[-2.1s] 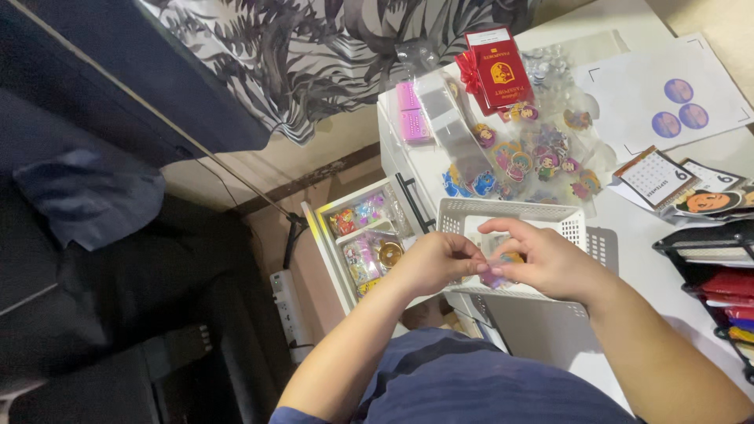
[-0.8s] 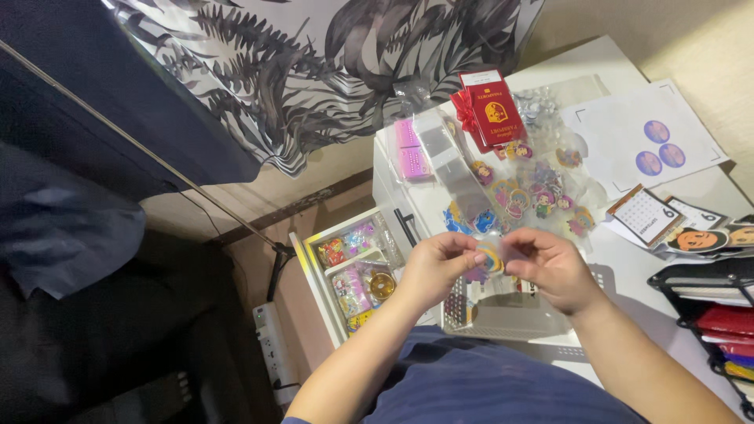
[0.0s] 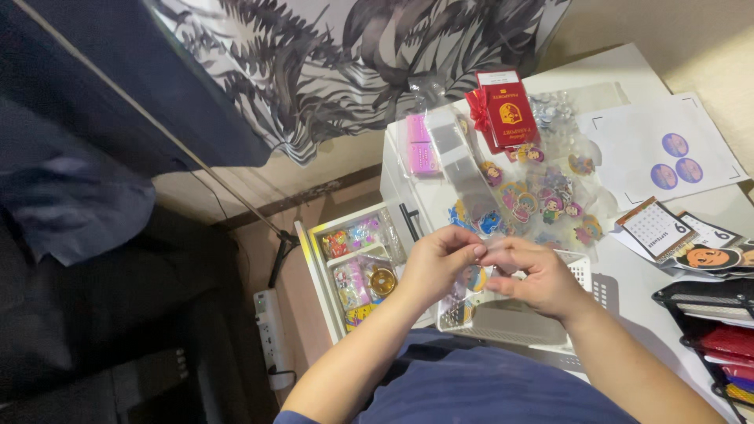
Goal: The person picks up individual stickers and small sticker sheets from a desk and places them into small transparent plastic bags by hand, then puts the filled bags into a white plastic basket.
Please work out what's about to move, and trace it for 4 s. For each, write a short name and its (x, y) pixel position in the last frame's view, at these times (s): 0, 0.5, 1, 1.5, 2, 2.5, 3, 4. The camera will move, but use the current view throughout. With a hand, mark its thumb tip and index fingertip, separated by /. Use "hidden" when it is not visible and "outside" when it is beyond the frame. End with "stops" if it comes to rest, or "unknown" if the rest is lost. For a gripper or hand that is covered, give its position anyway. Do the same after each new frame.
bagged blonde princess sticker: (478, 273) (547, 244) (525, 199) hidden hidden hidden hidden (518, 199)
long pack of clear plastic bags: (457, 161) (457, 161) (457, 161) (456, 162) (455, 160) (449, 147) stops
left hand: (487, 260)/(484, 253) (464, 259)/(463, 248) (394, 269)/(396, 263) (393, 288)/(394, 279) (427, 230)/(424, 223) (453, 201)/(443, 197) (447, 193)/(449, 196) (446, 194)/(441, 192)
right hand: (484, 292)/(481, 271) (569, 265)/(562, 254) (558, 199)/(589, 188) (484, 212)/(502, 191) (484, 203)/(492, 185) (478, 185)/(484, 177) (491, 208)/(489, 192) (554, 220)/(547, 211)

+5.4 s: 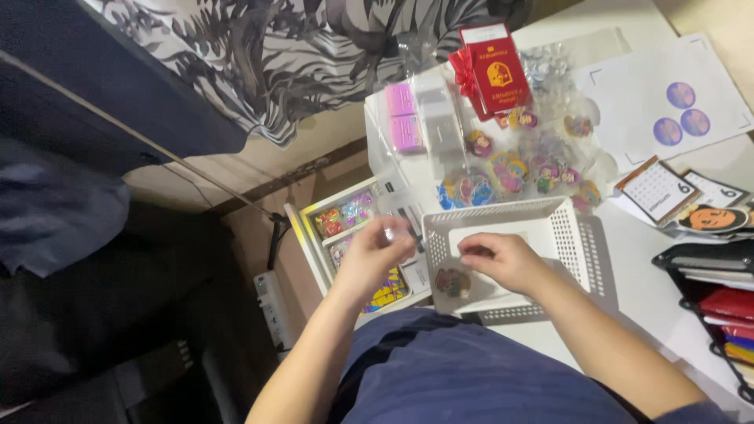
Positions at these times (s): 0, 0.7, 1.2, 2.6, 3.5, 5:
small clear plastic bag: (401, 233) (432, 360) (473, 367) outside outside (500, 315)
pink and blue cartoon sticker: (452, 283) (478, 345) (488, 348) (480, 299) (447, 346) (485, 292)
left hand: (415, 248)/(411, 232) (430, 307)/(435, 314) (446, 308)/(445, 312) (434, 332)/(417, 330) (454, 343)/(435, 328) (477, 291)/(475, 278)
right hand: (464, 270)/(463, 255) (491, 363)/(500, 364) (501, 362)/(505, 365) (517, 290)/(518, 269) (477, 324)/(470, 314) (494, 281)/(498, 272)

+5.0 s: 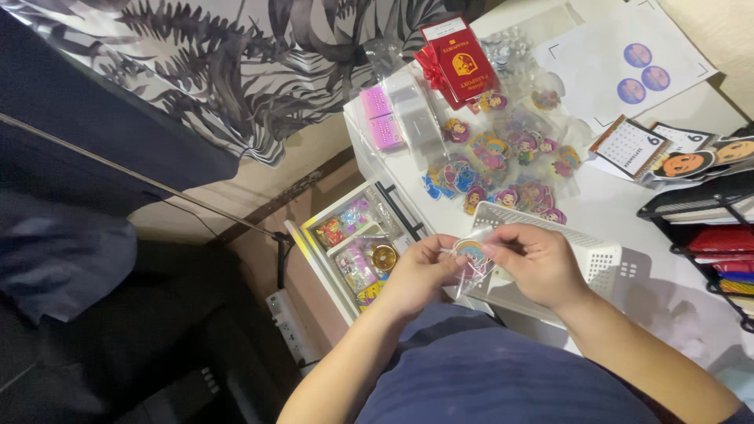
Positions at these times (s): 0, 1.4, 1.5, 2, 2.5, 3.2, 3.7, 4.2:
white perforated plastic basket: (542, 266) (514, 301) (513, 300) (513, 292) (513, 292) (510, 291) (516, 290) (460, 307)
small clear plastic bag: (472, 266) (506, 330) (500, 315) (476, 307) (456, 295) (458, 309) (458, 309) hidden
pink and blue cartoon sticker: (472, 261) (503, 338) (497, 322) (476, 310) (458, 294) (460, 308) (460, 308) hidden
bagged yellow-dress princess sticker: (474, 201) (474, 201) (474, 201) (455, 228) (471, 251) (496, 288) (486, 302) (415, 321)
left hand: (472, 267)/(469, 256) (487, 305)/(479, 312) (481, 296)/(474, 301) (461, 287)/(469, 277) (436, 258)/(463, 254) (457, 283)/(443, 262) (451, 315)/(439, 292) (406, 350)/(393, 303)
right hand: (486, 256)/(489, 247) (536, 266)/(523, 251) (521, 260)/(515, 249) (468, 237)/(455, 229) (517, 245)/(510, 242) (494, 281)/(494, 270) (490, 300)/(495, 251) (532, 218)/(543, 215)

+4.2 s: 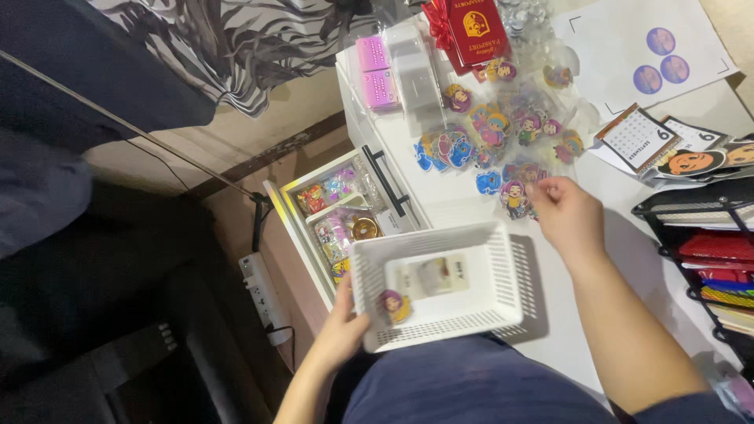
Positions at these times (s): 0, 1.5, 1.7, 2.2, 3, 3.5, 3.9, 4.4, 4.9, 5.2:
white perforated plastic basket: (436, 285) (422, 236) (431, 237) (429, 255) (455, 242) (460, 242) (463, 247) (438, 269) (442, 271) (460, 262)
bagged purple-haired princess sticker: (536, 198) (412, 245) (392, 270) (393, 283) hidden hidden hidden hidden hidden hidden
bunch of bagged princess stickers: (518, 188) (518, 188) (518, 188) (532, 178) (439, 265) (426, 275) (428, 274) (458, 287) stops
bagged purple-haired girl sticker: hidden hidden hidden hidden (531, 200) (531, 200) (531, 200) (528, 207) (528, 213) (518, 219)
left hand: (373, 324)/(366, 274) (378, 299)/(365, 262) (383, 301)/(368, 265) (376, 314)/(354, 270) (414, 290)/(415, 272) (417, 289)/(408, 258) (409, 300)/(374, 250) (383, 311)/(358, 270) (387, 312)/(363, 270) (404, 306)/(382, 261)
right hand: (525, 200)/(536, 198) (416, 252)/(411, 244) (399, 272)/(402, 248) (522, 180)/(555, 181) (456, 280)/(460, 237) (441, 269)/(440, 261) (442, 262)/(440, 253) (527, 199)/(548, 197) (533, 216)/(540, 219) (534, 227)/(533, 223)

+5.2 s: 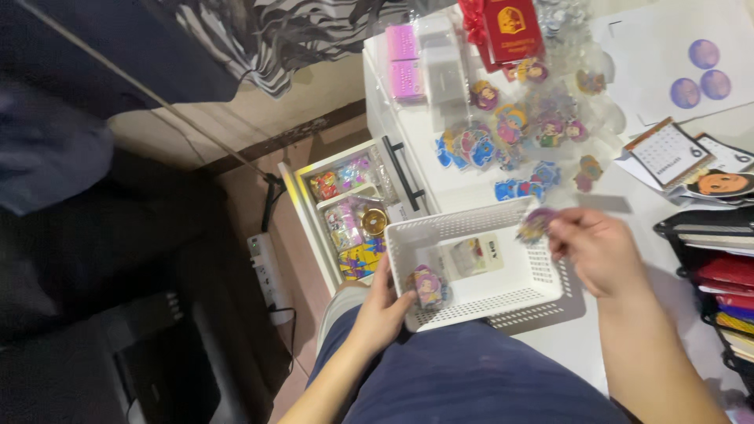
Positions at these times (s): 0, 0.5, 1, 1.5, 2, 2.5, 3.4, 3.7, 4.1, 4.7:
white perforated plastic basket: (474, 263) (496, 258) (534, 283) (523, 301) (520, 285) stops
bagged purple-haired girl sticker: (537, 225) (465, 268) (461, 272) (441, 269) (454, 279) (437, 270) (434, 264) (434, 258) (429, 257) (427, 268)
bagged blue Stitch sticker: (529, 191) (529, 191) (529, 191) (529, 191) (529, 191) (620, 234) (587, 238) (641, 235) (580, 270) (586, 209)
left hand: (413, 301)/(394, 254) (434, 298)/(407, 242) (466, 280)/(457, 265) (443, 272)/(437, 255) (446, 284)/(447, 272) (432, 276)/(430, 265) (428, 265)/(425, 253) (430, 259)/(426, 246) (424, 255)/(422, 242) (422, 266)/(418, 250)
right hand: (553, 235)/(553, 230) (478, 269)/(474, 263) (470, 283)/(468, 276) (554, 269)/(550, 257) (573, 196)/(610, 201) (630, 221)/(639, 214) (567, 232)/(587, 215) (648, 209)/(653, 200) (598, 238)/(593, 230) (594, 189)/(601, 179)

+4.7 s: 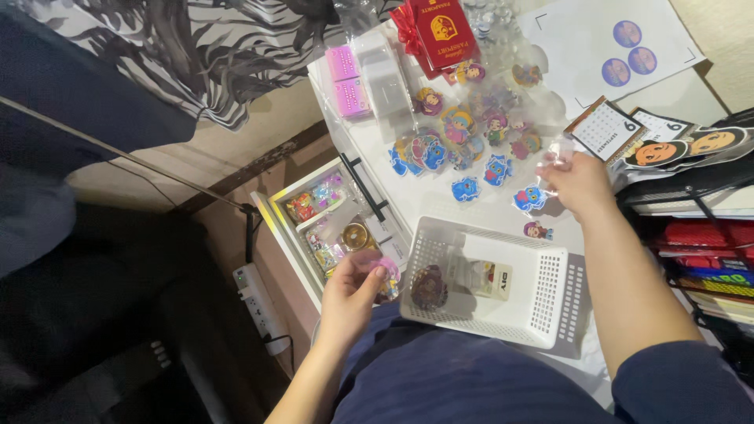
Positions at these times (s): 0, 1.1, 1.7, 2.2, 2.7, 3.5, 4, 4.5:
bagged purple-haired girl sticker: (386, 278) (419, 249) (433, 246) hidden hidden hidden hidden hidden
bagged blue Stitch sticker: (531, 198) (558, 198) stops
purple-haired girl sticker with blue outfit: (538, 231) hidden (444, 256) (482, 220) (468, 211) (485, 211) (489, 224) (480, 237)
small transparent sticker bag: hidden hidden hidden (449, 238) (473, 241) (477, 245) (477, 241) (479, 247)
left hand: (384, 276)/(379, 261) (415, 250)/(409, 236) (419, 240)/(424, 235) (426, 237)/(429, 231) (454, 258)/(449, 254) (471, 264)/(449, 267) (474, 264)/(457, 253) (473, 268)/(455, 260)
right hand: (542, 176)/(548, 165) (540, 243)/(545, 236) (437, 254)/(447, 247) (485, 221)/(488, 212) (472, 214)/(481, 192) (491, 213)/(504, 197) (496, 225)/(505, 212) (491, 237)/(487, 223)

